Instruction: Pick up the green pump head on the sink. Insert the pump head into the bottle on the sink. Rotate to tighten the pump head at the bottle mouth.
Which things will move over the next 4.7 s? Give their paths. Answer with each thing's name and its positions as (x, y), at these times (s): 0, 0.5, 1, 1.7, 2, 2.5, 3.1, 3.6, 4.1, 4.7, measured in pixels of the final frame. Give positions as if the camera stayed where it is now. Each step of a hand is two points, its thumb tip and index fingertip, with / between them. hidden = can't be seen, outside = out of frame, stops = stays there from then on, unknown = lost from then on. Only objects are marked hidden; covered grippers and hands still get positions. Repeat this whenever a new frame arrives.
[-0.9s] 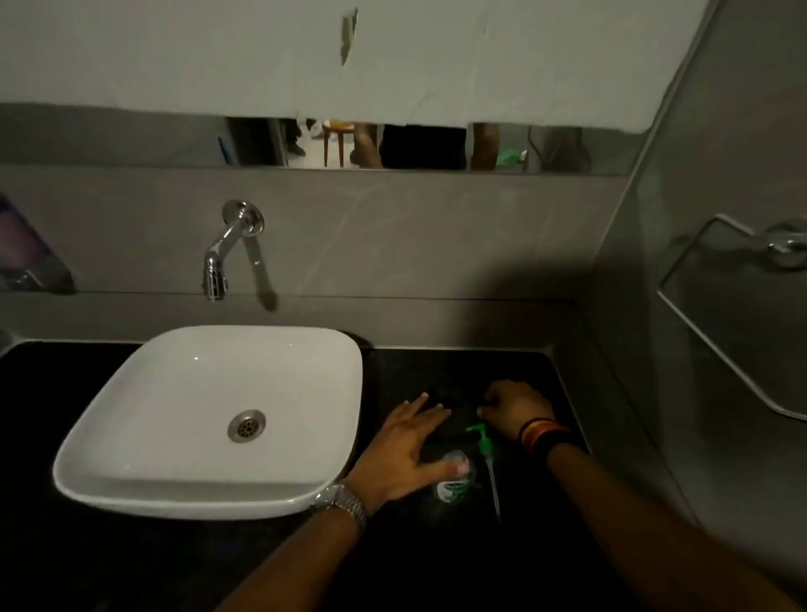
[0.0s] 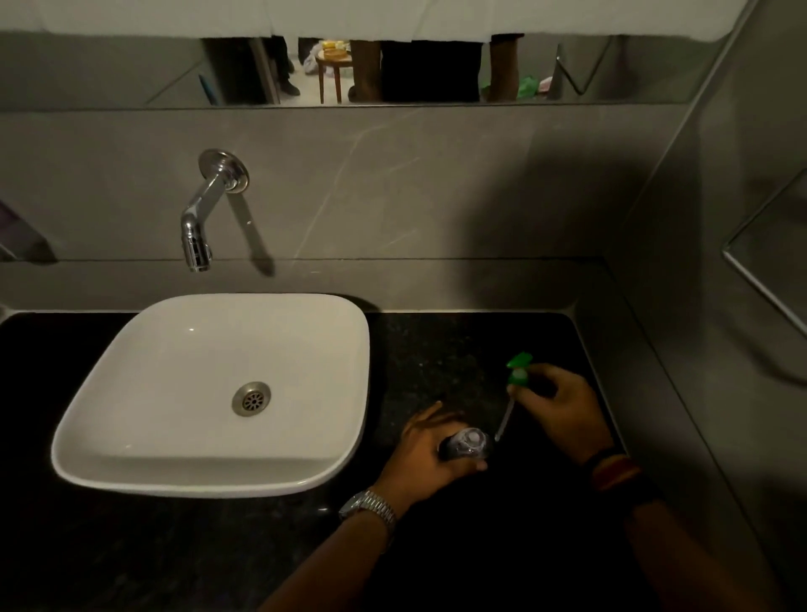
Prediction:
green pump head with tube: (518, 376) (506, 399) (469, 434) (474, 439) (474, 439) (475, 439) (476, 437) (478, 432) (483, 433) (479, 438)
right hand: (510, 390)/(516, 374) (496, 411)/(504, 393) (462, 447)/(473, 433) (465, 453)/(477, 441) (467, 451)/(472, 438) (467, 452)/(482, 429) (467, 450)/(486, 438) (458, 444)/(487, 436) (463, 445)/(488, 432) (473, 453)/(472, 428)

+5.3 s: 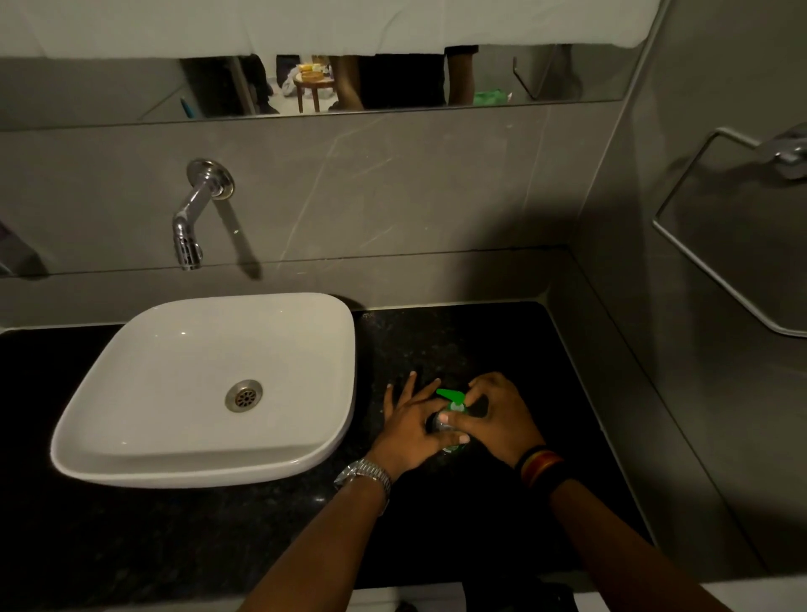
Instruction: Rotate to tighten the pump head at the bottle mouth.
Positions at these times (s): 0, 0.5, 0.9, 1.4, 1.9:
right hand: (442, 419)/(463, 406) (449, 416)/(460, 408) (466, 410)/(429, 381) (466, 415)/(473, 415) (460, 409)/(461, 414)

